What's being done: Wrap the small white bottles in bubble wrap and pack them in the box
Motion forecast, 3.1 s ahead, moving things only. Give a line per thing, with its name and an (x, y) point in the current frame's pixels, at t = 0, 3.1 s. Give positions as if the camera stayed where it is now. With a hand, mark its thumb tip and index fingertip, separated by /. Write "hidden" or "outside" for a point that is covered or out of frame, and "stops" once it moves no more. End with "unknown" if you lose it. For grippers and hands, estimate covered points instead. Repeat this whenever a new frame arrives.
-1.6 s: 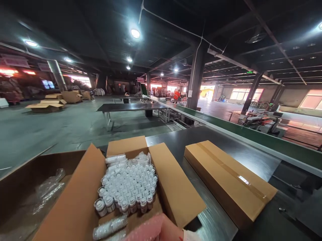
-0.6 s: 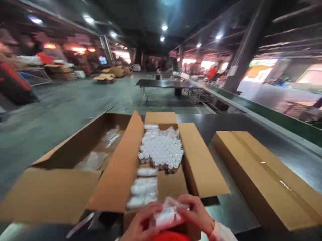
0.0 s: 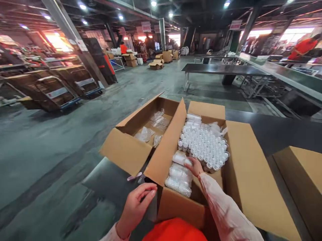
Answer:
bunch of bubble wrap bags: (152, 129) (203, 187)
left hand: (154, 190)/(156, 187) (204, 193)/(202, 172)
right hand: (185, 165)/(187, 159) (213, 226)/(205, 223)

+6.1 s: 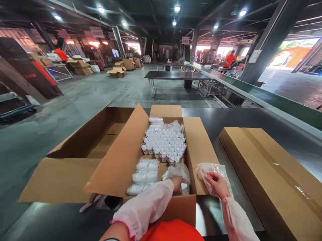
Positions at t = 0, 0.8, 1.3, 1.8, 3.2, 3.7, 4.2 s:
bunch of bubble wrap bags: (177, 175) (166, 172) stops
bubble wrap bag: (212, 177) (198, 174) (190, 175) (184, 173) (167, 181) (155, 195) (142, 183)
small white bottle: hidden (182, 181) (183, 176) (182, 170) (166, 195) (155, 195) (142, 183)
left hand: (182, 194)/(185, 184) (183, 180)/(186, 178) (184, 189)/(183, 184) (183, 174)/(182, 173) (165, 181)/(166, 182) (153, 197)/(159, 194) (141, 176)/(143, 175)
right hand: (205, 175)/(204, 176) (190, 184)/(186, 176) (179, 192)/(172, 186) (173, 196)/(166, 190) (177, 187)/(174, 183) (166, 197)/(163, 189) unknown

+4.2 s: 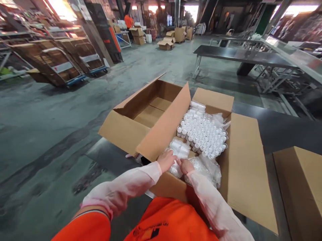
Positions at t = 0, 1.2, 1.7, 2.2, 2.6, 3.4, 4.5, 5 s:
bubble wrap bag: hidden hidden (204, 196) (217, 179) (219, 180) (219, 197) (205, 185) (194, 185)
small white bottle: hidden (189, 135) (193, 197) (199, 186) (210, 176) (216, 204) (205, 189) (203, 181)
left hand: (173, 158)/(173, 158) (180, 138)/(178, 132) (196, 191)/(200, 187) (194, 177)/(198, 179) (200, 175)/(198, 174) (200, 186)/(205, 180) (200, 185)/(202, 176) (196, 188)/(200, 182)

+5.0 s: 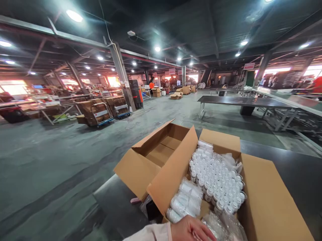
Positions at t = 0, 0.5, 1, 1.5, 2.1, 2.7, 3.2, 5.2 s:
bubble wrap bag: (201, 236) (213, 234) (195, 189) (196, 193) (193, 190) stops
small white bottle: (213, 236) (213, 234) (195, 189) (196, 193) (193, 190) stops
bubble wrap bag: hidden hidden hidden hidden hidden outside outside (241, 235)
small white bottle: hidden hidden hidden hidden hidden (193, 180) (195, 212) (234, 236)
left hand: outside (204, 223)/(207, 221) (191, 186)/(191, 185) (188, 198)/(190, 190) (196, 191)/(192, 187) (191, 178)/(189, 176) (203, 209)/(198, 206) outside

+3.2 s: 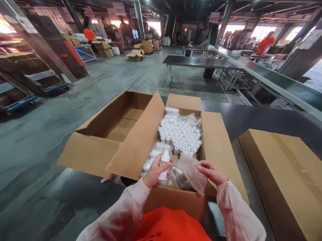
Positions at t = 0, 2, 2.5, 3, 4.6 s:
bubble wrap bag: (193, 173) (198, 164) (188, 169) (183, 196) (166, 148)
small white bottle: (164, 165) (194, 167) (185, 173) (182, 201) (166, 148)
left hand: (170, 161)/(168, 159) (194, 176)/(196, 169) (189, 166)/(190, 167) unknown
right hand: (198, 166)/(197, 167) (201, 187)/(197, 181) (183, 193)/(179, 191) (192, 204)/(188, 183) (167, 169)/(169, 159)

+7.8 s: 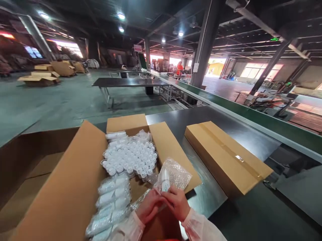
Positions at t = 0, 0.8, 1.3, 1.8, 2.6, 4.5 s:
bubble wrap bag: (174, 177) (160, 180) (154, 191) (145, 213) (150, 203) (142, 209)
small white bottle: (166, 182) (160, 176) (155, 187) (149, 225) (150, 208) (142, 209)
right hand: (162, 199)/(159, 195) (148, 208)/(142, 207) (138, 222)/(133, 224) (156, 204)/(161, 208) unknown

